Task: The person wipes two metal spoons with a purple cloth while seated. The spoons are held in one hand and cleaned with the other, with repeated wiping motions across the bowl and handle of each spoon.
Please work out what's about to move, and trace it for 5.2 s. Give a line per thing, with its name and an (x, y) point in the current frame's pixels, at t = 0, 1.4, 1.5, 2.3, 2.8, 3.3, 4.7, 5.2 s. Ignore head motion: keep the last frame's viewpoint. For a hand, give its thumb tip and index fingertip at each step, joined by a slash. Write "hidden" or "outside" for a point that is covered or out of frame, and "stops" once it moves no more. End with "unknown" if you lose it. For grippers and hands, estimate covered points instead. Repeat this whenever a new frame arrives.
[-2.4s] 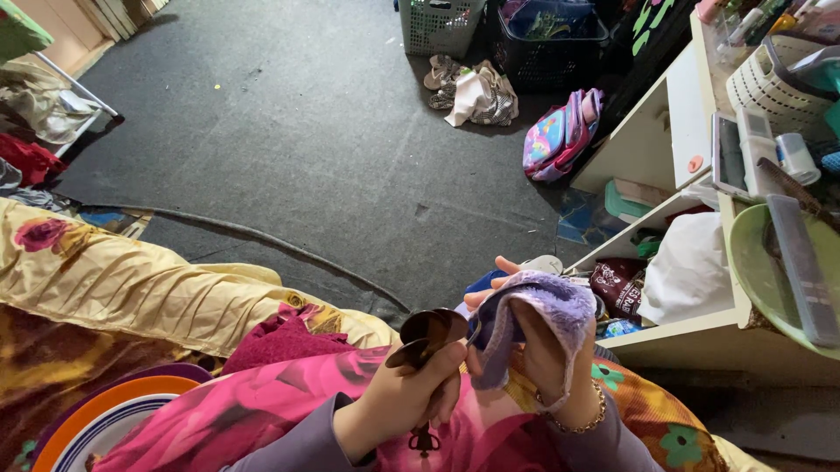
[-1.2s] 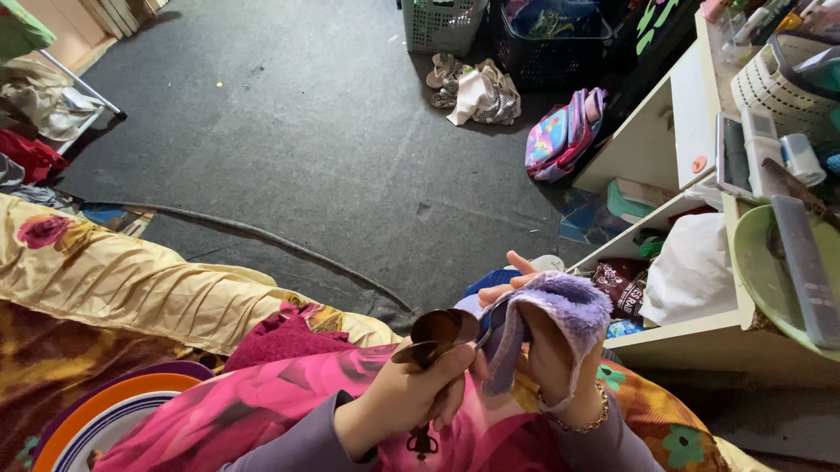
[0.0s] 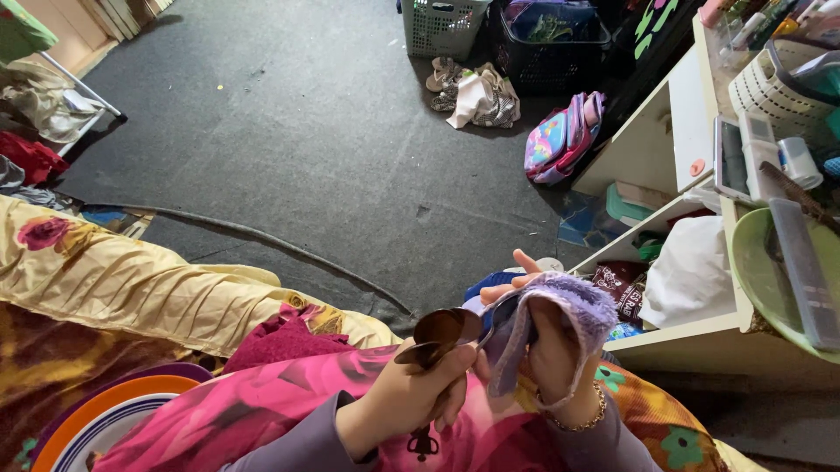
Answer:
purple cloth: (551, 321) (529, 317) (541, 311) (525, 321) (546, 317) (539, 317) (525, 320) (524, 319)
right hand: (523, 301)/(509, 295) (492, 313)/(490, 278) (474, 334)/(483, 297) (481, 318)/(483, 310) (522, 298)/(502, 299) (494, 307)/(484, 289) (491, 317)/(483, 298) (483, 316)/(486, 305)

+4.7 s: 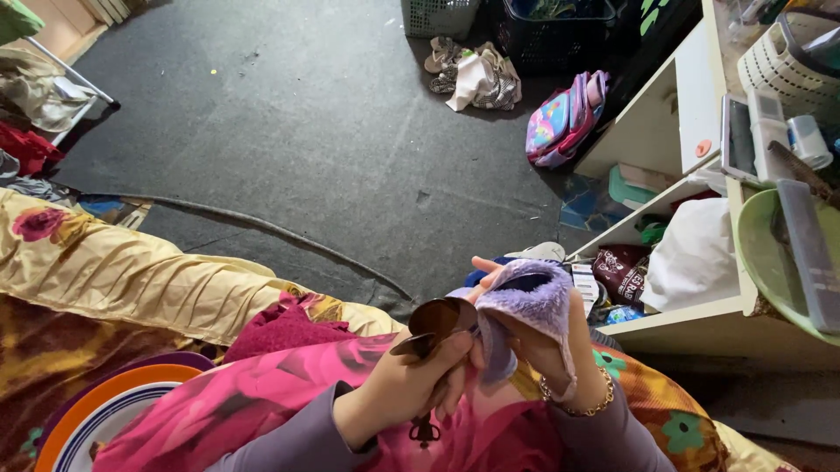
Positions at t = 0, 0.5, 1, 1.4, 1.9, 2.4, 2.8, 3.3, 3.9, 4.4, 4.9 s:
purple cloth: (525, 307) (524, 306) (536, 306) (548, 308) (545, 304) (533, 300) (517, 306) (520, 309) (529, 308) (539, 311) (551, 310)
right hand: (491, 304)/(483, 285) (483, 303)/(486, 292) (517, 282)/(490, 261) (517, 287)/(494, 299) (518, 280)/(506, 266) (507, 274)/(492, 252) (477, 298)/(473, 276) (476, 309)/(480, 260) (494, 295)/(485, 294) (499, 287)/(489, 301) (523, 283)/(504, 291)

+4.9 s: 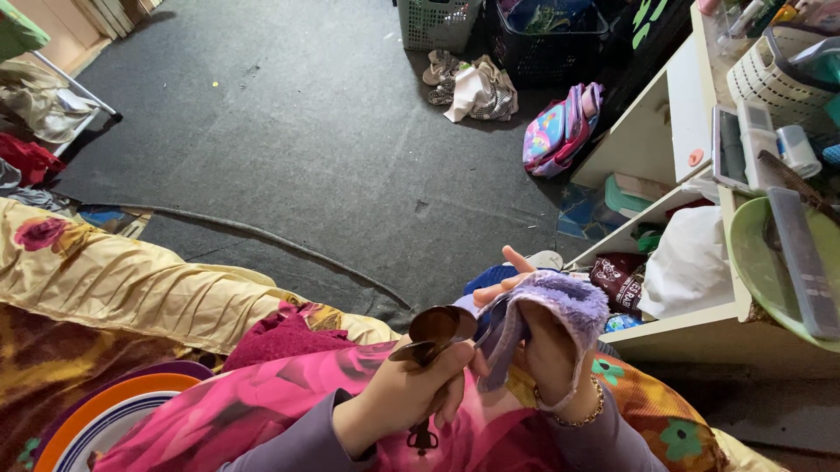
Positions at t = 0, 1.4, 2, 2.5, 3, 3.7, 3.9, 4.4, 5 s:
purple cloth: (547, 316) (513, 314) (525, 314) (541, 315) (547, 316) (520, 312) (518, 312) (513, 317) (522, 317)
left hand: (470, 346)/(481, 376) (458, 337)/(471, 365) (464, 341)/(481, 371) (469, 343)/(483, 374) (469, 345)/(483, 376) (454, 337)/(474, 362) (453, 335)/(472, 363) (456, 336)/(471, 361) (464, 342)/(478, 374)
right hand: (520, 290)/(501, 298) (467, 308)/(467, 304) (482, 304)/(482, 308) (504, 293)/(490, 319) (505, 302)/(497, 303) (495, 292)/(478, 285) (488, 292)/(476, 285) (473, 309)/(484, 262) (491, 308)/(488, 267)

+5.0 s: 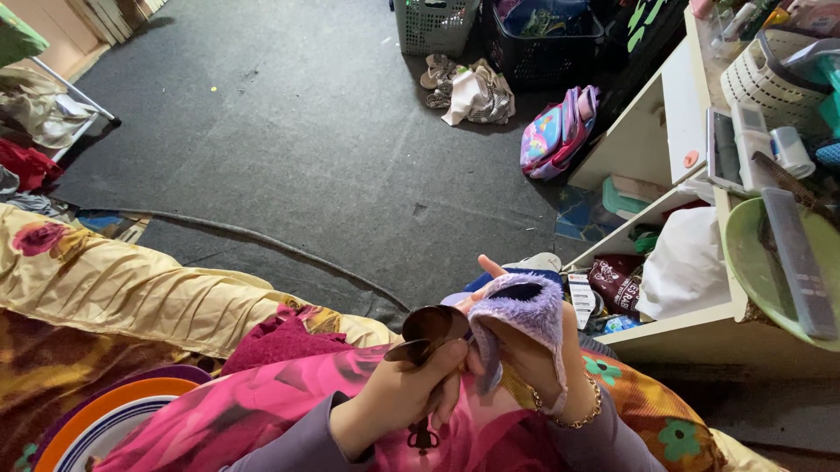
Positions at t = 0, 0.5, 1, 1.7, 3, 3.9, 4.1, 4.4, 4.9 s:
bunch of metal spoons: (430, 340) (433, 341) (434, 342) (422, 336) (453, 346) (436, 297) (436, 300) (435, 309) (438, 311)
purple cloth: (518, 317) (531, 316) (547, 317) (516, 309) (559, 326) (514, 279) (515, 280) (520, 278) (532, 280)
left hand: (461, 343)/(474, 374) (465, 346)/(482, 375) (466, 348)/(479, 378) (452, 336)/(467, 364) (487, 361)/(498, 388) (460, 307)/(478, 328) (460, 309)/(485, 330) (461, 313)/(489, 342) (465, 317)/(492, 343)
right hand: (487, 309)/(484, 268) (494, 292)/(483, 314) (502, 298)/(489, 303) (472, 312)/(461, 307) (528, 297)/(508, 299) (483, 272)/(477, 265) (487, 268)/(472, 265) (493, 259)/(470, 269) (516, 253)/(481, 268)

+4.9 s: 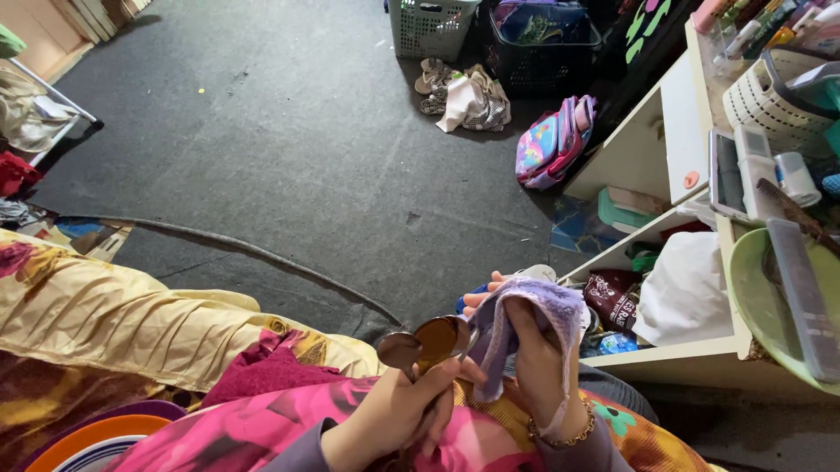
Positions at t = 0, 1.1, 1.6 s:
right hand: (511, 292)/(474, 305) (483, 315)/(473, 323) (506, 305)/(486, 307)

